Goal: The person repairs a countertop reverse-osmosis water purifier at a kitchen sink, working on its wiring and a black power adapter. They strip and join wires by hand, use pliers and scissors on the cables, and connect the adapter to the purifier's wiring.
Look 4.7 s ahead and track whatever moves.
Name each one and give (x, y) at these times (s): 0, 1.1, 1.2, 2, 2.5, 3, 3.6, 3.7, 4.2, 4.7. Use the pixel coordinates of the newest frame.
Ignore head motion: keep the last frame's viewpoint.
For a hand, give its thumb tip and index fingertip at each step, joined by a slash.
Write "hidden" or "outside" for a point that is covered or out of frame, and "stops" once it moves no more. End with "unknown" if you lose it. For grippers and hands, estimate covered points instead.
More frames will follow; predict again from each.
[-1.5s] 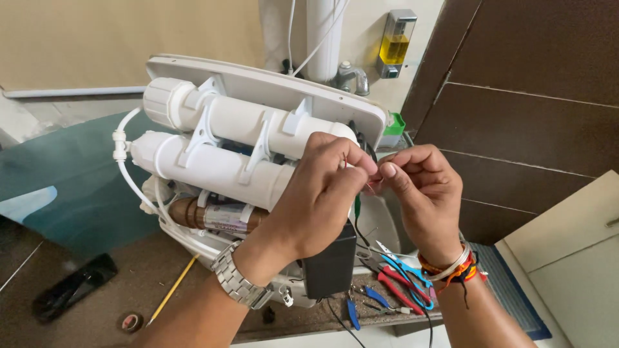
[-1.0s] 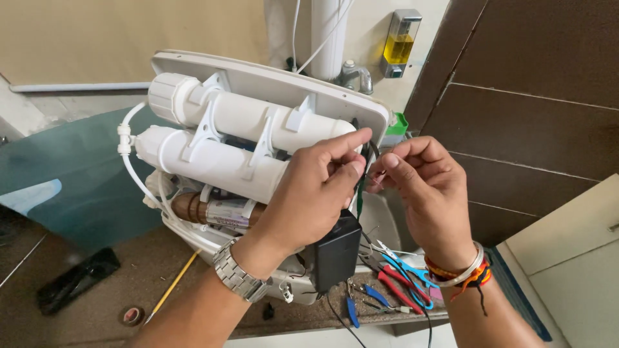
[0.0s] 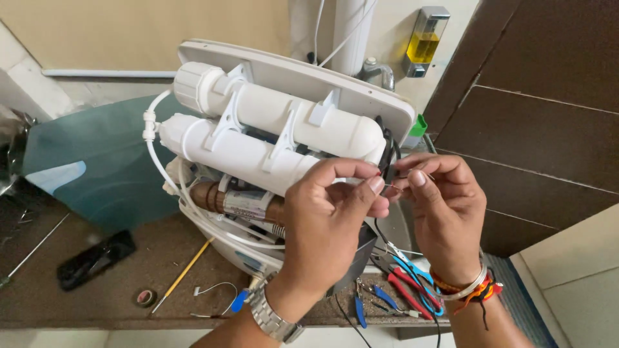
black power adapter with cable: (356, 253) hidden hidden (323, 255) (335, 255) (343, 261) (321, 252) (316, 256) (300, 250) (308, 246)
black electrical tape roll: (145, 298) (145, 298) (145, 298) (141, 304) (204, 307) (331, 311) (331, 304) (327, 306) (314, 295) (327, 288)
left hand: (375, 179)/(376, 175) (360, 212)/(360, 207) (357, 213)/(354, 209) (161, 300)/(138, 290) (203, 293)/(190, 266) (338, 329)/(322, 292) (335, 328)/(332, 291) (330, 330)/(328, 292) (318, 318)/(314, 283) (312, 316)/(312, 286)
right hand: (418, 177)/(419, 172) (384, 210)/(377, 210) (383, 229)/(374, 216) (293, 261)/(356, 228) (298, 273)/(371, 235) (320, 271)/(369, 243) (340, 280)/(347, 255) (370, 315)/(383, 277) outside (331, 306)/(332, 296)

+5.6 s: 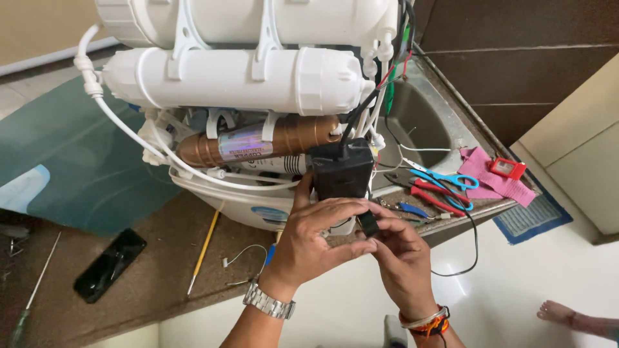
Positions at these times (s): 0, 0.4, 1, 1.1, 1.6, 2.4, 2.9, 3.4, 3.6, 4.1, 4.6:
black electrical tape roll: (368, 222) (370, 223) (361, 225) (359, 222) (363, 223) (363, 232) (368, 241) (381, 232) (405, 204) (387, 191) (384, 178)
left hand: (375, 253)/(366, 214) (374, 250)/(365, 208) (363, 247)/(360, 203) (361, 243)/(359, 200) (360, 240)/(361, 199) (358, 235)/(357, 227) (363, 235)/(356, 228) (353, 227)/(356, 223) (357, 231)/(359, 222) (364, 232)/(351, 230) (373, 129)/(386, 82)
right hand: (373, 242)/(378, 224) (370, 241)/(372, 226) outside outside (367, 234)/(364, 223) (364, 250)/(368, 241) (367, 259)/(371, 246) (387, 248)/(387, 238) (408, 217)/(400, 203) (389, 211)/(388, 196) (383, 195)/(385, 184)

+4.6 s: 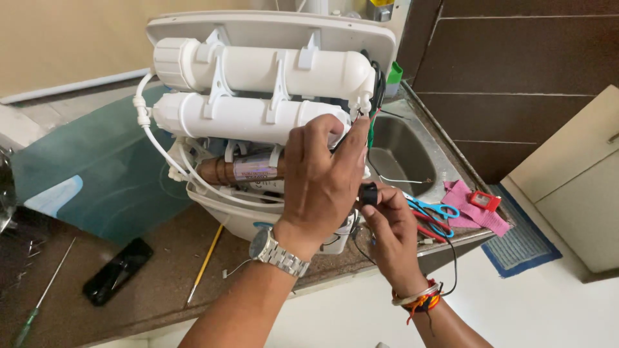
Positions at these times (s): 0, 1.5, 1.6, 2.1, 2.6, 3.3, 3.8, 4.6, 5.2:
black power adapter with cable: hidden (362, 213) (362, 211) (350, 224) (355, 219) (374, 218) (353, 220) (361, 210) (367, 211)
black electrical tape roll: (368, 194) (385, 126) (386, 128) (389, 159) (396, 165) (387, 130) (392, 135) hidden hidden
left hand: (357, 153)/(365, 122) (374, 135)/(357, 111) (373, 136)/(362, 115) (385, 159)/(360, 108) (370, 147)/(360, 122) (384, 135)/(364, 119) (370, 137)/(372, 127) (368, 124)/(374, 106) (383, 126)/(384, 108)
right hand: (367, 208)/(369, 199) (398, 130)/(381, 128) (399, 132)/(382, 131) (398, 168)/(387, 169) (415, 172)/(398, 170) (402, 130)/(381, 131) (407, 141)/(387, 142) (343, 96)/(371, 92) (357, 78)/(350, 69)

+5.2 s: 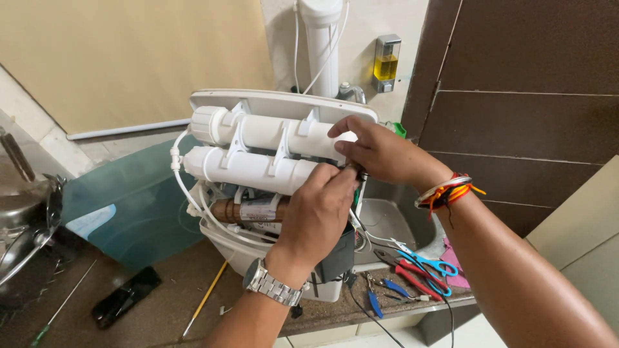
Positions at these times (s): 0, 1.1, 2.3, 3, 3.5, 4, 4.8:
black power adapter with cable: (338, 255) (321, 265) (340, 263) (341, 276) (350, 278) (354, 273) (360, 267)
black electrical tape roll: hidden (363, 200) hidden (371, 206) (380, 204) (383, 208) (378, 202)
left hand: (353, 186)/(353, 172) (349, 179)/(341, 190) (355, 184)/(355, 176) (358, 187)/(354, 196) (371, 192)/(374, 206) (376, 194)/(373, 199) (369, 193)/(374, 207)
right hand: (337, 148)/(334, 141) (361, 214)/(370, 194) (388, 187)/(388, 183) (369, 220)/(373, 202) (386, 213)/(391, 213) (391, 211)/(383, 188) (387, 202)/(378, 186)

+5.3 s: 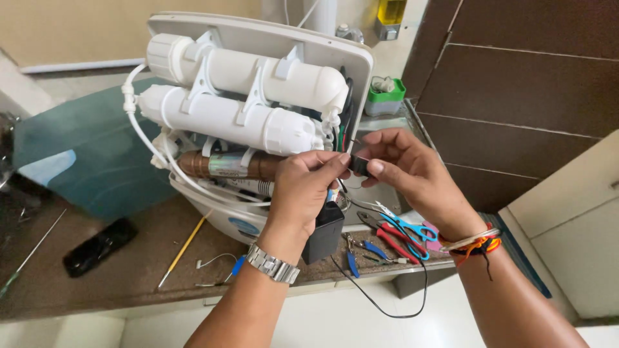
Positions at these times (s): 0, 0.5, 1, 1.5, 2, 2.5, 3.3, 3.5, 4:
black power adapter with cable: (324, 233) (332, 230) (330, 238) (334, 236) (334, 239) (333, 242) (352, 232) (352, 239) (349, 240)
black electrical tape roll: (360, 165) (371, 172) (361, 167) (367, 173) (372, 173) (381, 174) (394, 168) stops
blue-handled scissors: (408, 229) (408, 229) (404, 226) (412, 223) (409, 227) (441, 243) (385, 239) (383, 231) (375, 216)
left hand: (348, 160)/(351, 163) (353, 162)/(349, 166) (360, 176)/(347, 163) (361, 176)/(352, 166) (368, 182)/(358, 169) (375, 179)/(362, 169) (388, 176)/(372, 162) stops
right hand: (372, 165)/(367, 142) (432, 245)/(429, 234) (425, 246)/(426, 236) (419, 244)/(429, 237) (415, 246)/(431, 242) (455, 280)/(445, 266) (389, 289)/(383, 277) (385, 279)/(378, 263) (381, 273)/(368, 258)

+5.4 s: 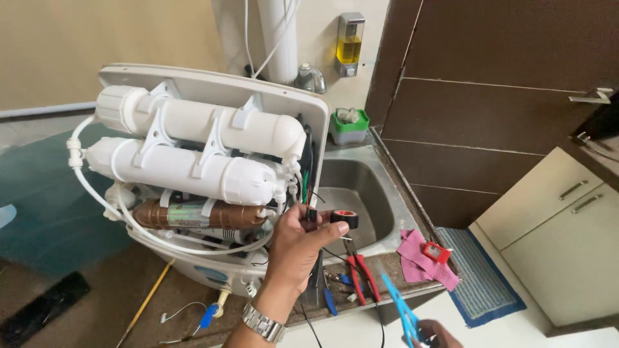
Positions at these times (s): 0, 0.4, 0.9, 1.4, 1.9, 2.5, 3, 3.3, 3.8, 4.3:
black power adapter with cable: (313, 280) (312, 297) (318, 302) (310, 286) (318, 294) (309, 296) (313, 295) (312, 295) (306, 290) (290, 281)
black electrical tape roll: (344, 219) (344, 226) (353, 230) (405, 247) hidden hidden hidden hidden (421, 299) hidden
blue-handled scissors: (401, 307) (409, 260) (414, 284) stops
left hand: (343, 225)/(323, 217) (345, 231)/(327, 220) (356, 238)/(331, 231) (310, 216)/(317, 217) (310, 215)/(321, 216) (310, 222)/(311, 217) (310, 237)/(310, 228) (307, 238)/(308, 226) (298, 228)/(301, 219) (280, 204)/(284, 199)
right hand: (412, 342)/(421, 334) (406, 279)/(424, 279) (365, 250)/(364, 217) (403, 260)/(407, 248) (376, 248)/(375, 240) (321, 214)/(307, 210) (319, 207)/(320, 217) (325, 215)/(311, 222) (320, 205)/(303, 212) (332, 207)/(338, 187)

